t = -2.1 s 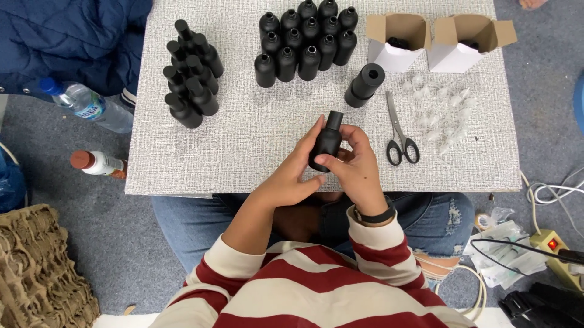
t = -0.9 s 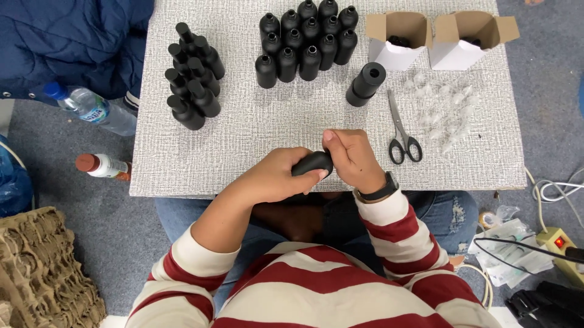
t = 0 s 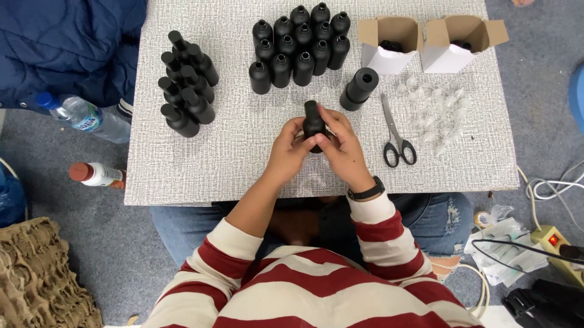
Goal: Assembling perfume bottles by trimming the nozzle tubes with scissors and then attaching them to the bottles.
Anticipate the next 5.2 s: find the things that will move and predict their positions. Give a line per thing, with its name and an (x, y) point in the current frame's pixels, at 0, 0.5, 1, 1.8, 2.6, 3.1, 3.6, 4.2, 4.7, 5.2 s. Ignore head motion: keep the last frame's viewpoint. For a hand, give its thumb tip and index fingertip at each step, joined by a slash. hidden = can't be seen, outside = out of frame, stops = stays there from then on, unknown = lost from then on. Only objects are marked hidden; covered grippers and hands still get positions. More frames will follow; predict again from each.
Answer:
capped black perfume bottle: (314, 127) (311, 133) (295, 138) (233, 102) (206, 67) (210, 73) stops
left hand: (319, 138)/(311, 120) (322, 140)/(313, 125) (300, 151)/(295, 124) (237, 145)/(227, 132) (233, 141)/(229, 133) (232, 140)/(230, 134) (261, 106)/(263, 97) (301, 122)/(303, 121) stops
right hand: (315, 134)/(318, 106) (306, 146)/(315, 115) (294, 150)/(300, 124) (227, 113)/(236, 89) (214, 84)/(214, 50) (224, 100)/(222, 59) (345, 132)/(341, 123) (453, 121)/(461, 113) (459, 135)/(463, 131) (454, 137)/(465, 134)

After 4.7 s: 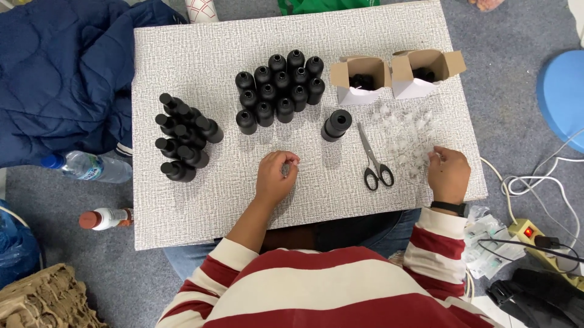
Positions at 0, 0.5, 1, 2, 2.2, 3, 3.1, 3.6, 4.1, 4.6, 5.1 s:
black-handled scissors: (373, 160) (373, 160) (373, 160) (373, 160) (373, 160) (371, 159) (372, 158) (387, 149) (383, 157) (366, 159) (357, 154)
clear spray nozzle with tube: hidden (429, 158) (440, 154) (327, 193) (303, 186) (290, 176) (288, 174) (279, 167) (297, 188) (299, 152) (315, 148)
left hand: (295, 164)/(297, 163) (296, 165)/(298, 164) (296, 167)/(298, 164) (298, 162)/(311, 152) (281, 162)/(292, 161) (272, 155)/(282, 145) (271, 156)/(281, 147) (267, 146)/(274, 146) (273, 137)/(290, 142) (289, 150)/(302, 153) (306, 157)/(323, 149)
right hand: (433, 156)/(437, 151) (430, 157)/(439, 153) (441, 156)/(445, 150) (332, 195)/(326, 190) (325, 198)/(319, 192) (375, 177)/(386, 176) (375, 175)/(385, 176) (379, 182)/(384, 170) (349, 194)/(339, 170) (334, 200)/(324, 167) (339, 193)/(322, 162)

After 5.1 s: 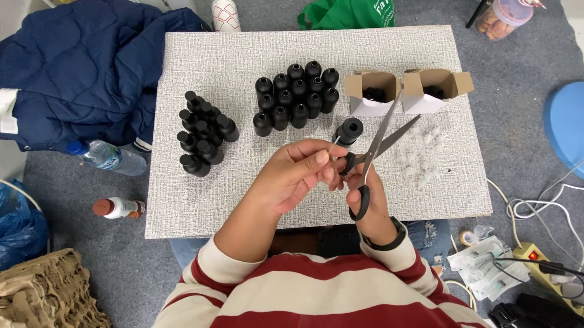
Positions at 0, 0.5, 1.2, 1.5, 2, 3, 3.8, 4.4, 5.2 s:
black-handled scissors: (370, 158) (347, 177) (341, 165) (342, 164) (345, 165) (359, 170) (383, 176) (381, 174) (381, 154)
clear spray nozzle with tube: (332, 149) (299, 141) (245, 129) (247, 128) (256, 129) (285, 130) (315, 146) (330, 154) hidden
left hand: (323, 156)/(339, 150) (331, 148)/(339, 142) (324, 153)/(330, 154) (326, 151)/(330, 157) (332, 156)/(331, 160) (351, 159)/(346, 167) (379, 168)/(374, 168) (377, 167)/(372, 168) (344, 162)/(352, 156)
right hand: (353, 192)/(337, 163) (326, 203)/(335, 186) (327, 193)/(339, 190) (327, 192)/(340, 190) (328, 196)/(339, 191) (343, 193)/(354, 197) (371, 185)/(374, 204) (370, 184)/(372, 203) (383, 177)/(392, 175)

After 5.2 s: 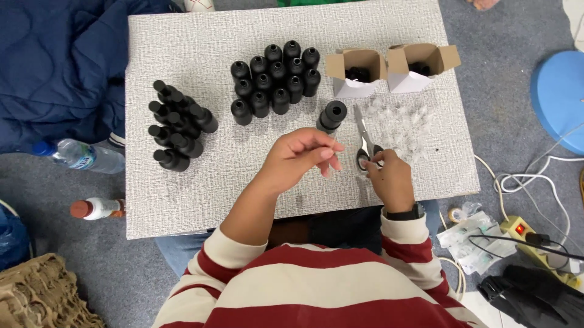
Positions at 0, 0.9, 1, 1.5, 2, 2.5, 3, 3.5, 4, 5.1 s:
clear spray nozzle with tube: hidden (331, 165) (339, 159) (347, 157) (355, 154) (366, 160) (361, 160) (345, 157) (335, 167) (318, 173)
matte black perfume bottle: (241, 112) (241, 112) (241, 112) (240, 112) (256, 138) (268, 155) (268, 157) (279, 169) (281, 172) (288, 175)
left hand: (327, 151)/(334, 145) (261, 150)/(267, 141) (253, 146)/(254, 134) (255, 124)/(229, 101) (265, 147)/(253, 122) (274, 173)/(265, 137) (273, 169)/(270, 141) (282, 179)/(286, 155) (285, 182)/(288, 156) (289, 182)/(294, 161)
right hand: (369, 164)/(378, 161) (326, 170)/(330, 162) (331, 165)/(337, 156) (345, 160)/(349, 152) (353, 161)/(357, 144) (376, 164)/(375, 152) (365, 164)/(367, 154) (352, 158)/(348, 157) (341, 164)/(334, 166) (321, 173)/(320, 171)

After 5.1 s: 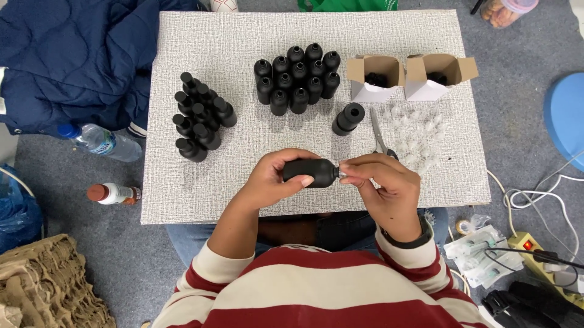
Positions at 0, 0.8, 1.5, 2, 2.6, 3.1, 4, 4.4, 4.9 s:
clear spray nozzle with tube: (341, 172) (340, 166) (338, 166) (349, 166) (345, 161) (346, 157) (300, 149) stops
matte black perfume bottle: (309, 173) (309, 171) (311, 170) (317, 172) (315, 171) (317, 167) (293, 155) stops
left hand: (310, 180)/(316, 160) (309, 174)/(315, 159) (314, 175)/(317, 159) (314, 169)/(323, 162) (313, 164)/(323, 160) (316, 165)/(324, 156) (303, 162)/(290, 145) (308, 163)/(292, 146) (308, 163)/(292, 146)
right hand: (344, 172)/(344, 170) (339, 164)/(339, 160) (337, 160)/(336, 165) (349, 174)/(352, 155) (342, 163)/(342, 155) (343, 158)/(343, 151) (378, 78)/(371, 67) (376, 69)/(380, 74) (381, 71)/(377, 74)

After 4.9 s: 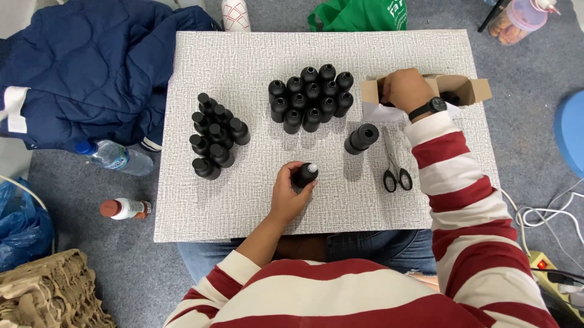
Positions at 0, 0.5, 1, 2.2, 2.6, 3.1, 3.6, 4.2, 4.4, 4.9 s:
clear spray nozzle with tube: (312, 169) (311, 168) (311, 168) (340, 176) (352, 192) (353, 188) (347, 188) (348, 194) stops
matte black perfume bottle: (304, 176) (304, 175) (304, 176) (315, 197) (320, 207) (320, 203) (314, 201) (315, 202) (313, 201) (311, 199)
small black nozzle collar: hidden (402, 81) (416, 82) (388, 165) (383, 171) (375, 179) (368, 188) (361, 196) (357, 196) (355, 197)
left hand: (319, 183)/(303, 166) (318, 184)/(303, 166) (318, 184)/(302, 166) (311, 202)/(328, 178) (318, 208)/(338, 191) (319, 203)/(336, 190) (316, 203)/(330, 186) stops
right hand: (391, 91)/(387, 94) (406, 83)/(407, 81) (418, 83)/(425, 82) (401, 174)/(396, 160) (361, 193)/(359, 181) (357, 190)/(357, 175) (365, 197)/(372, 181) (363, 203)/(366, 187) (362, 204)/(363, 188) (353, 203)/(355, 194)

